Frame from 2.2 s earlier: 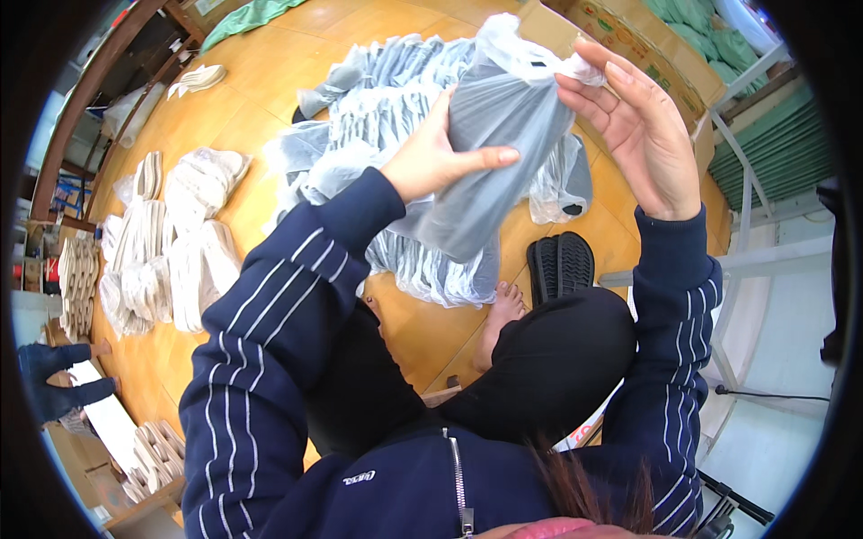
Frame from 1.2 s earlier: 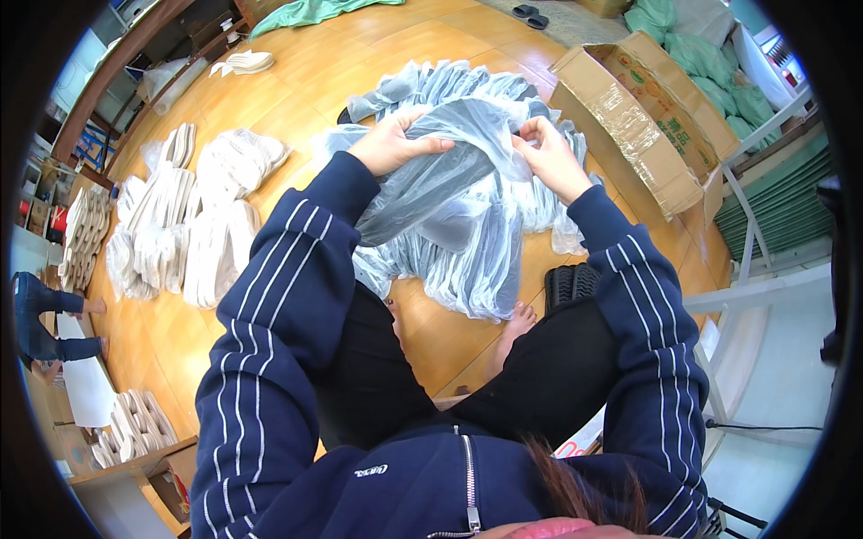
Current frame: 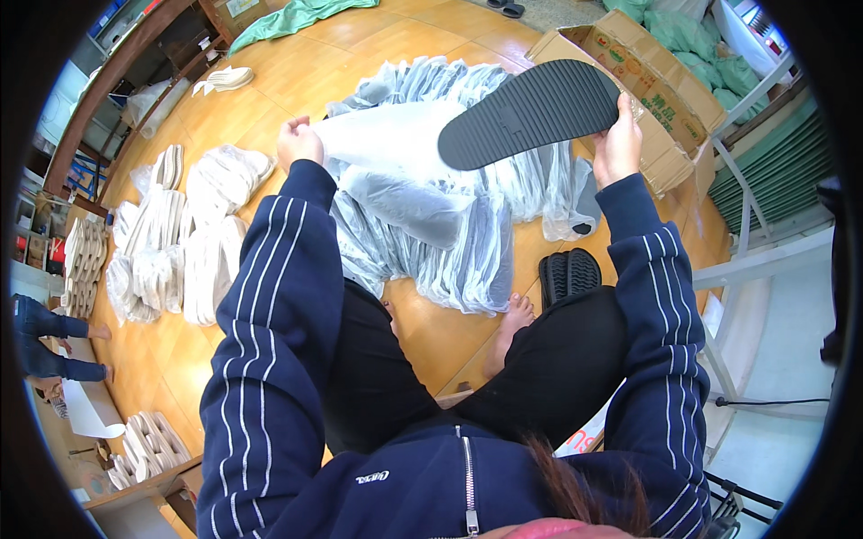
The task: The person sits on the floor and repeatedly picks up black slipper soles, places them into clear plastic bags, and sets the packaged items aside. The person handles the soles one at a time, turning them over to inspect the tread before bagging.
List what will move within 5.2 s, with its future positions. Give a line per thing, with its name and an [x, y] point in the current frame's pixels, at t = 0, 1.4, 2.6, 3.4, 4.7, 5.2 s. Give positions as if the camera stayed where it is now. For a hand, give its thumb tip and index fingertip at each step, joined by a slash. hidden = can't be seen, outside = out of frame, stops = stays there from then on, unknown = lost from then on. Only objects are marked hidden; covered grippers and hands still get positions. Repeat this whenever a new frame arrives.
black slipper sole: [531, 113] [422, 84] [534, 136] [593, 270] [585, 273] [585, 273]
black slipper sole: [495, 253] [495, 253] [495, 253] [495, 253] [530, 246] [550, 136]
clear plastic bag: [384, 137] [449, 197] [474, 213] [414, 153] [418, 174] [477, 244]
clear plastic bag: [495, 253] [495, 253] [495, 253] [495, 253] [529, 248] [549, 138]
left hand: [308, 121]/[314, 116] [385, 70]/[401, 71] [424, 120]/[430, 125] [330, 101]/[329, 105] [345, 97]/[347, 93] [467, 103]/[491, 153]
right hand: [623, 96]/[602, 93] [463, 180]/[457, 155] [529, 170]/[531, 122] [557, 257]/[563, 251] [533, 248]/[529, 248] [595, 168]/[592, 146]

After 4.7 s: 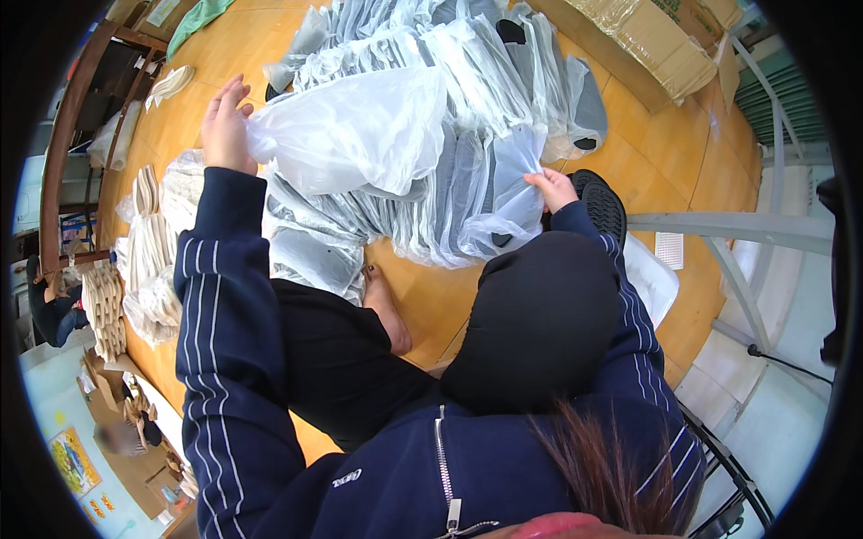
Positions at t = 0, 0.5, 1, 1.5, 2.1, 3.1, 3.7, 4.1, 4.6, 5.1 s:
black slipper sole: [514, 186] [478, 52] [397, 75] [375, 136] [389, 144] [415, 147] [301, 64] [303, 48] [288, 58] [325, 49]
clear plastic bag: [353, 131] [415, 222] [409, 213] [370, 221] [396, 239] [333, 188] [348, 151] [367, 141] [371, 148] [372, 151]
clear plastic bag: [512, 189] [478, 55] [409, 64] [385, 123] [400, 131] [325, 195] [340, 157] [357, 147] [361, 154] [363, 157]
left hand: [233, 86]/[241, 76] [337, 44]/[415, 90] [392, 126]/[400, 105] [356, 174]/[364, 152] [369, 176]/[383, 157] [362, 96]/[396, 98] [259, 57]/[290, 49] [273, 45]/[311, 40] [264, 46]/[315, 47] [278, 49]/[339, 51]
right hand: [526, 178]/[522, 177] [577, 80]/[564, 49] outside [488, 21]/outside [492, 44]/[471, 39] outside [403, 72]/[418, 35] [390, 105]/[385, 23] [399, 49]/[385, 59] [385, 105]/[387, 43]

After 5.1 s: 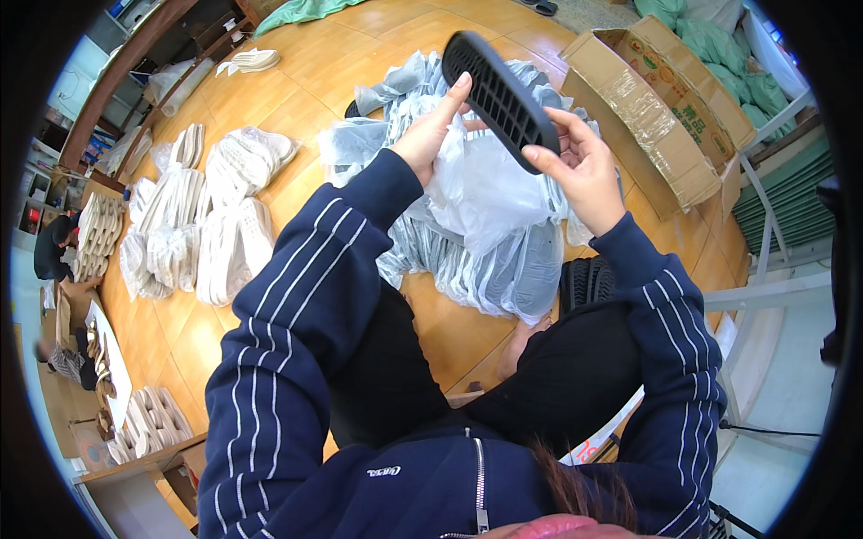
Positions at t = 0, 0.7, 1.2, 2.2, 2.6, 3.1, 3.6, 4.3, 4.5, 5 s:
black slipper sole: [500, 100] [496, 113] [527, 135] [599, 282] stops
black slipper sole: hidden [537, 268] [537, 268] [537, 268] [545, 259] [580, 88] [469, 114] [444, 123] [459, 132] [466, 166]
clear plastic bag: [485, 185] [460, 187] [470, 206] [433, 159] [436, 159] [458, 187] [443, 179] [420, 171] [419, 166] [386, 83]
clear plastic bag: [485, 185] [460, 187] [470, 206] [433, 159] [436, 159] [458, 187] hidden hidden hidden hidden
clear plastic bag: hidden [537, 268] [537, 268] [537, 268] [544, 261] [585, 89] [469, 114] [440, 119] [450, 126] [433, 152]
left hand: [460, 80]/[481, 103] [454, 101]/[480, 103] [477, 139]/[482, 147] [393, 99]/[402, 93] [399, 99]/[411, 94] [456, 91]/[478, 113] [378, 56]/[423, 60] [303, 39]/[345, 33] [313, 45]/[355, 44] [267, 49]/[296, 48]
right hand: [529, 154]/[534, 115] [520, 156]/[519, 143] [560, 152]/[548, 129] [517, 308]/[525, 278] [551, 293]/[557, 267] [690, 109]/[675, 101] [543, 134]/[531, 141] [531, 145]/[509, 155] [546, 138]/[524, 155] [539, 170]/[534, 169]

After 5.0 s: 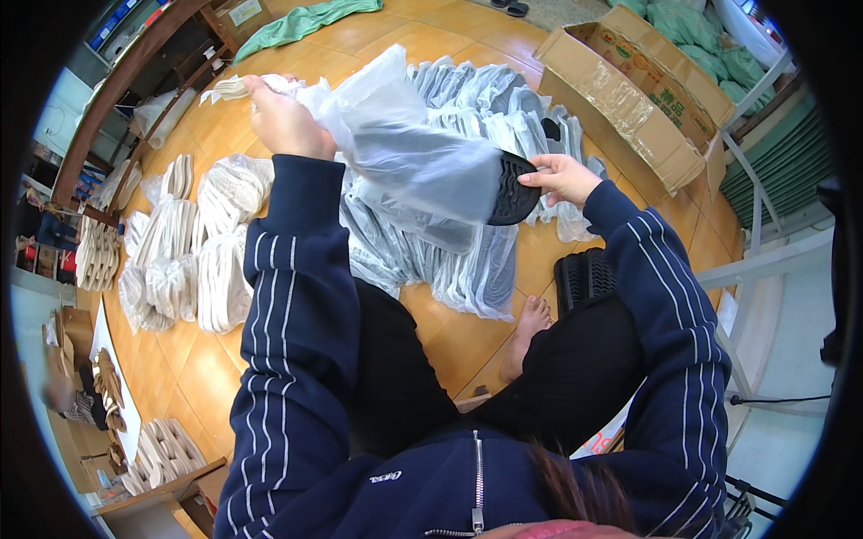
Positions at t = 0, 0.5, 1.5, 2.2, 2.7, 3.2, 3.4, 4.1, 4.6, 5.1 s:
black slipper sole: [452, 175] [503, 197] [453, 120] [453, 130] [451, 129] [536, 126] [595, 164] [606, 272] stops
black slipper sole: hidden hidden [498, 272] [498, 272] [498, 272] [498, 272] [498, 272] [498, 272] [503, 253] [510, 252]
clear plastic bag: [367, 101] [363, 159] [426, 185] [432, 204] [437, 210] [454, 210] [462, 203] [420, 183] [421, 192] [442, 179]
clear plastic bag: [418, 164] [363, 159] [427, 185] [433, 204] [437, 211] [447, 211] [454, 203] [421, 181] [423, 185] [445, 169]
clear plastic bag: hidden hidden [498, 272] [498, 272] [498, 272] [498, 272] [498, 272] [498, 272] [503, 253] [511, 252]
left hand: [250, 77]/[277, 74] [484, 190]/[481, 170] [414, 91]/[436, 98] [418, 83]/[456, 97] [416, 80]/[451, 92] [421, 99]/[452, 130] [403, 99]/[425, 110] [343, 94]/[359, 95] [339, 101]/[353, 101] [365, 95]/[377, 95]
right hand: [523, 172]/[519, 171] [525, 127]/[524, 131] [503, 143]/[485, 155] [491, 152]/[492, 127] [504, 133]/[481, 144] [561, 144]/[523, 114] [593, 223]/[600, 179] [521, 286]/[522, 263] [492, 297]/[487, 281] [495, 295]/[492, 282]

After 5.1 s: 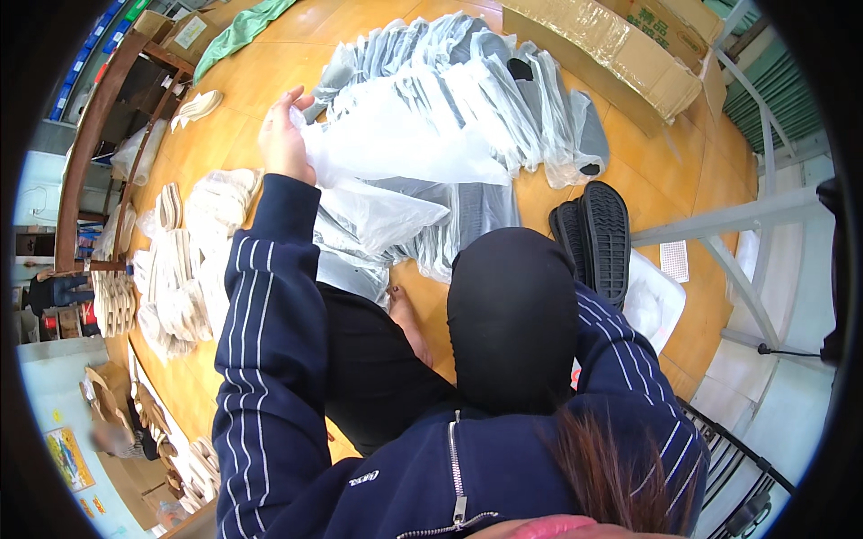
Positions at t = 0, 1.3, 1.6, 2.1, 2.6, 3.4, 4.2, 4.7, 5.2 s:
black slipper sole: [499, 209] [462, 123] [419, 131] [432, 171] [443, 114] [438, 160] [388, 99] [367, 90] [365, 87]
clear plastic bag: [391, 155] [401, 212] [387, 232] [373, 259] [378, 256] [325, 159] [385, 212] [397, 206] [402, 203]
clear plastic bag: [499, 209] [464, 106] [422, 114] [435, 158] [435, 118] [338, 114] [388, 211] [400, 204] [405, 202]
left hand: [284, 96]/[300, 90] [422, 162]/[422, 133] [405, 154]/[396, 137] [406, 184]/[401, 162] [369, 157]/[354, 146] [306, 110]/[299, 89] [350, 88]/[359, 98] [331, 83]/[344, 92] [331, 74]/[350, 84]
right hand: [490, 258]/[485, 245] [450, 22]/[451, 26] [471, 79]/[462, 70] [467, 136]/[459, 136] [520, 30]/[506, 34] [481, 34]/[463, 41] [440, 90]/[438, 105] [422, 141]/[415, 109] [423, 141]/[414, 96]

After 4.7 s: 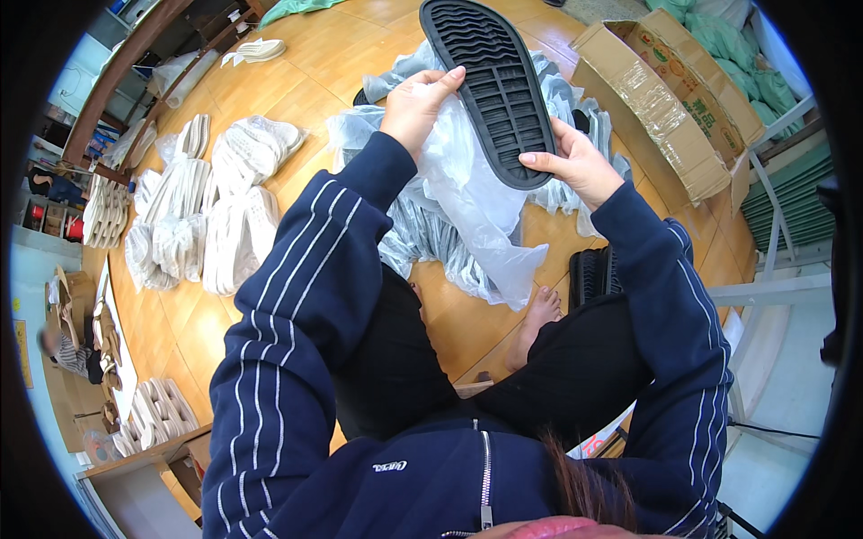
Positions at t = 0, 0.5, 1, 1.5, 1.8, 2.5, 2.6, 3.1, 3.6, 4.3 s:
black slipper sole: [492, 92] [490, 88] [474, 101] [544, 123] [628, 204] [624, 264] stops
black slipper sole: [616, 215] [616, 215] [616, 215] [616, 215] [616, 215] [616, 215] [616, 215] [641, 144] [556, 178] [502, 175]
clear plastic bag: [475, 202] [475, 202] [494, 234] [467, 213] [451, 191] [454, 160] [451, 162] [477, 188] [469, 237] [417, 222]
clear plastic bag: [475, 202] [475, 202] [494, 234] [467, 213] [451, 191] [454, 160] [451, 162] [477, 188] hidden hidden
clear plastic bag: [608, 218] [608, 218] [608, 218] [608, 218] [608, 218] [608, 218] [608, 218] [640, 143] [558, 179] [505, 179]
left hand: [461, 71]/[462, 84] [466, 64]/[460, 80] [424, 44]/[469, 63] [469, 95]/[467, 118] [433, 82]/[442, 92] [411, 73]/[418, 76] [407, 76]/[413, 80] [467, 110]/[466, 105] [530, 171]/[532, 150] [481, 152]/[474, 136]
right hand: [524, 154]/[517, 125] [522, 154]/[525, 113] [544, 108]/[529, 117] [568, 126]/[557, 115] [633, 242]/[638, 224] [595, 235]/[599, 230] [600, 225]/[605, 221] [653, 156]/[643, 147] [593, 95]/[583, 94] [547, 124]/[543, 126]

